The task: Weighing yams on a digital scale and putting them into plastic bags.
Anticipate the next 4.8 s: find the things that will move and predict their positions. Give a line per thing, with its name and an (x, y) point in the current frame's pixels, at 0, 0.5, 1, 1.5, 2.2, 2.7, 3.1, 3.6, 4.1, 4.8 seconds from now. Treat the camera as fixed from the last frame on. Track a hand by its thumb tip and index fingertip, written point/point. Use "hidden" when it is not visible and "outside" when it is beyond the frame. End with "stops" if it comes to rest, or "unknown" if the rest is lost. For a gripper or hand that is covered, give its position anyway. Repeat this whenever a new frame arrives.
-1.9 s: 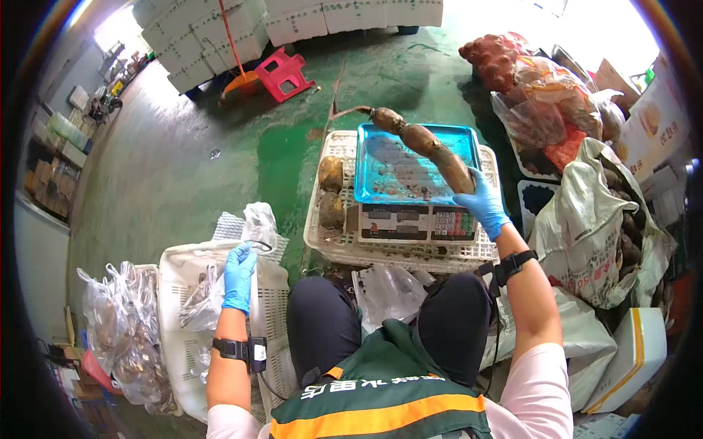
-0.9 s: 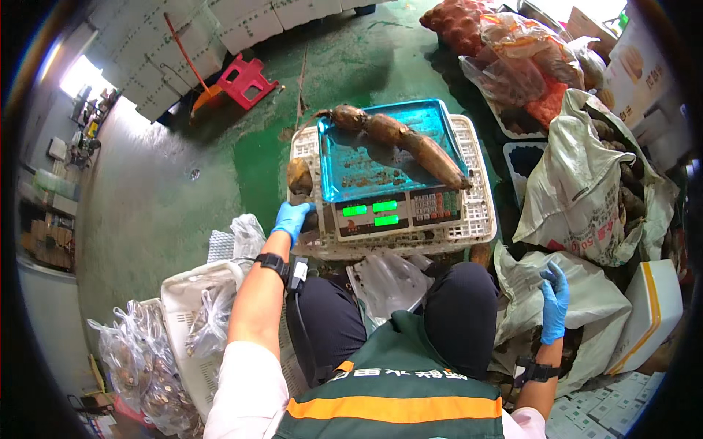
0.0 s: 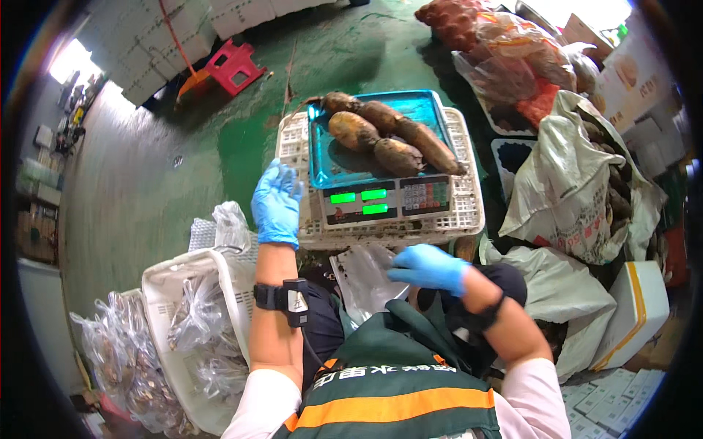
clear plastic bag: (368, 280) (375, 294) (363, 283) (372, 268) (497, 215) (403, 246) (350, 249) (345, 255) (371, 278) (354, 265)
clear plastic bag: hidden hidden hidden hidden (354, 290) (376, 331) stops
left hand: (272, 171)/(276, 160) (248, 179)/(248, 165) (316, 200)/(323, 189) (308, 234)/(309, 215) (316, 249)/(311, 240) (395, 309)/(387, 254) (359, 252)/(356, 222) (361, 276)/(361, 231) (310, 265)/(304, 238) (282, 273)/(281, 274)
right hand: (394, 276)/(399, 272) (403, 291)/(404, 288) (411, 266)/(407, 258) (460, 249)/(462, 246) (499, 237)/(508, 218) (452, 239)/(448, 237) (414, 258)/(414, 230) (369, 278)/(374, 254) (439, 256)/(436, 212) (398, 162)/(403, 138)

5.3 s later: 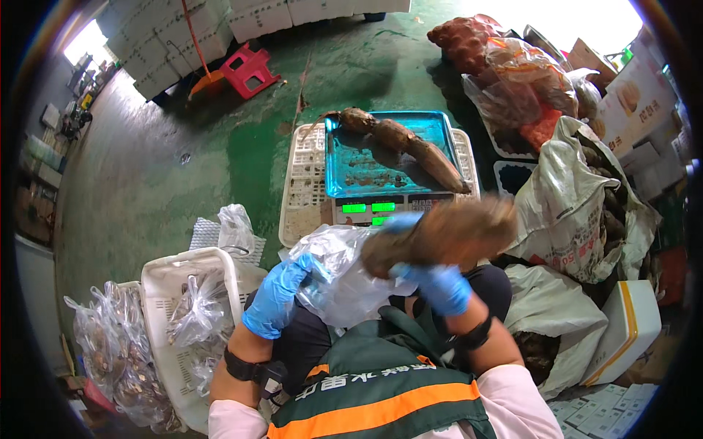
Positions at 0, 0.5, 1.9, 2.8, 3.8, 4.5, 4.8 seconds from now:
long yam with thin tail: (404, 142) (404, 142) (387, 203) hidden hidden hidden hidden
short two-segment yam: (437, 236) (369, 291) hidden hidden hidden hidden hidden
clear plastic bag: (341, 274) (360, 284) (353, 198) (401, 159) (359, 173) (355, 170) (384, 149)
left hand: (306, 259)/(323, 266) (293, 288)/(301, 259) (116, 238)/(194, 17) (304, 127)/(296, 82) (392, 128)/(406, 153) (382, 153)/(394, 158) (382, 212)/(376, 209)
right hand: (391, 272)/(389, 224) (384, 303)/(374, 291) (416, 237)/(416, 202) (497, 134)/(499, 96) (382, 149)/(379, 168) (400, 147)/(397, 125) (435, 136)/(427, 125)

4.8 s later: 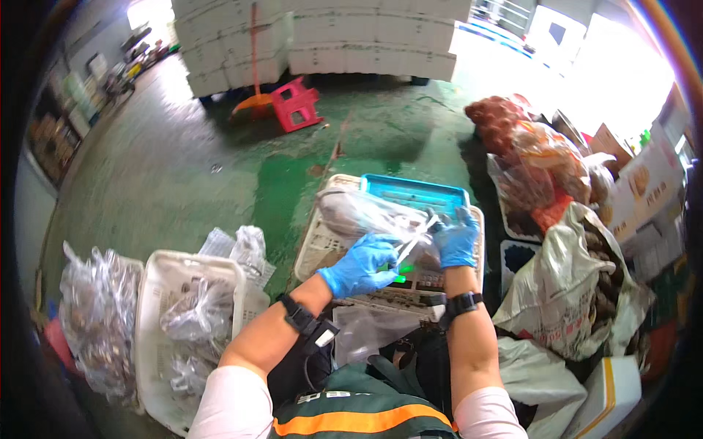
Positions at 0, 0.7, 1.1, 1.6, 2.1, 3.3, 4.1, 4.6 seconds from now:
clear plastic bag: (379, 219) (352, 235) (224, 255) (163, 348) (164, 350) hidden hidden hidden
white woven sack: (533, 384) (533, 384) (533, 384) (533, 384) (533, 384) (533, 384) (526, 394) (507, 390)
tied plastic bag of yams: (200, 313) (200, 313) (200, 313) (200, 313) (217, 337) hidden hidden hidden
left hand: (372, 274)/(367, 270) (398, 237)/(392, 223) (199, 221)/(199, 220) (152, 315)/(139, 309) (210, 322)/(202, 309) (212, 356)/(219, 354) (274, 315)/(271, 297) (273, 318)/(270, 302)
right hand: (425, 211)/(418, 201) (421, 208)/(416, 199) (460, 256)/(458, 236) (429, 284)/(423, 270) (440, 304)/(434, 290) (530, 335)/(537, 320) (509, 362)/(507, 353) (495, 347)/(498, 342)

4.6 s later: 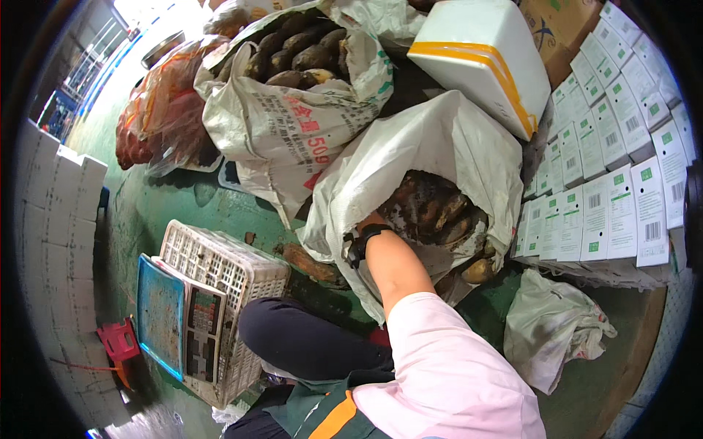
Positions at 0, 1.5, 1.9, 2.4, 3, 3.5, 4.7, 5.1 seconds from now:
white woven sack: (417, 192) (416, 208) (428, 193) (408, 209) stops
large muddy segmented yam: hidden hidden hidden hidden hidden hidden (448, 296) (482, 220)
left hand: outside/(217, 436) outside/(213, 434) outside/(209, 430) (219, 438)/(216, 430) (213, 430)/(207, 421) (205, 415)/(200, 403) (200, 417)/(195, 405) (193, 403)/(184, 389)
right hand: (350, 195)/(348, 187) (409, 223)/(408, 213) (352, 137)/(357, 121) (445, 175)/(453, 165) (428, 204)/(452, 205) (458, 219)/(483, 217) (435, 295)/(449, 298) (428, 260)/(465, 239)

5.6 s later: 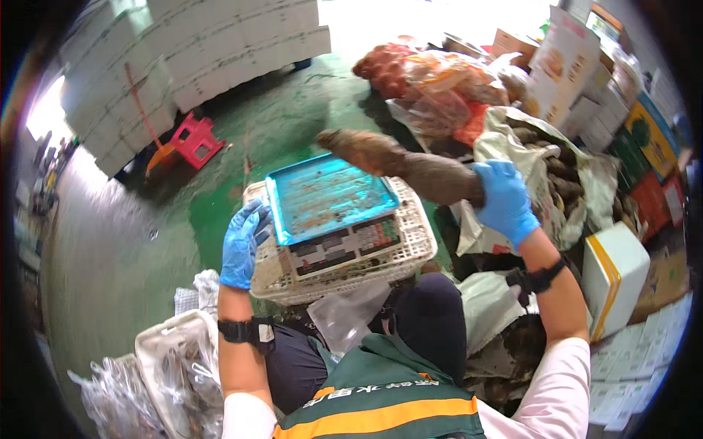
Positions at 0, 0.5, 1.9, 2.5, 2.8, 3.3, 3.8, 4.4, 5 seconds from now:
large muddy segmented yam: (423, 171) (320, 207) (317, 211) (327, 201) (314, 208) (319, 206) (329, 204) (324, 190) (309, 193)
tapered yam piece: hidden hidden hidden (249, 213) (224, 238) (253, 236) (260, 211) stops
small yam tip with stalk: hidden hidden hidden hidden hidden hidden hidden (366, 164) (345, 178)
left hand: (257, 217)/(261, 205) (232, 220)/(245, 220) (237, 215)/(248, 214) (237, 195)/(222, 197) (200, 229)/(209, 226) (248, 218)/(235, 231) (342, 218)/(319, 175) (341, 196)/(314, 189) (302, 198)/(286, 185)
right hand: (476, 200)/(479, 172) (345, 197)/(336, 183) (312, 232)/(295, 202) (295, 230)/(289, 203) (339, 188)/(333, 157) (386, 188)/(369, 153) (377, 197)/(360, 168) (362, 181)/(364, 161) (331, 262)/(320, 253)

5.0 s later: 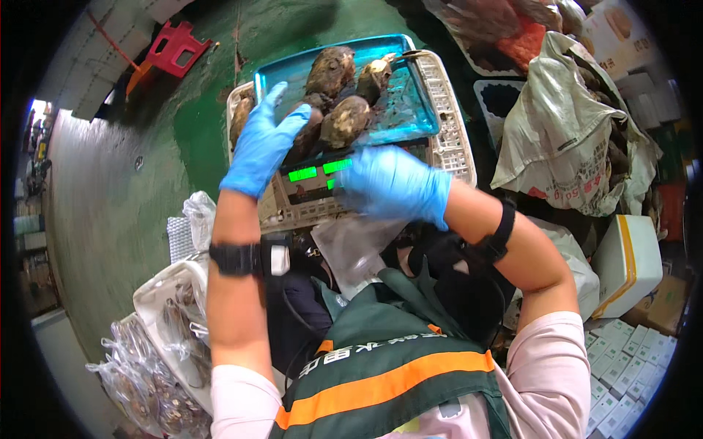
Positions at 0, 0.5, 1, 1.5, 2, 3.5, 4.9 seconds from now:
clear plastic bag: (354, 250) (359, 251) (403, 188) (383, 275) (388, 245) (362, 262) (319, 287)
left hand: (305, 110)/(281, 90) (228, 171)/(218, 156) (250, 187)/(277, 184) (243, 263)/(315, 291) (343, 259)/(353, 246) (293, 277)/(292, 271) (298, 319)/(301, 276)
right hand: (348, 207)/(332, 192) (396, 251)/(396, 246) (478, 226)/(464, 238) (465, 287)/(480, 283) (453, 263)/(471, 258) (394, 147)/(370, 104) (340, 122)/(304, 99)

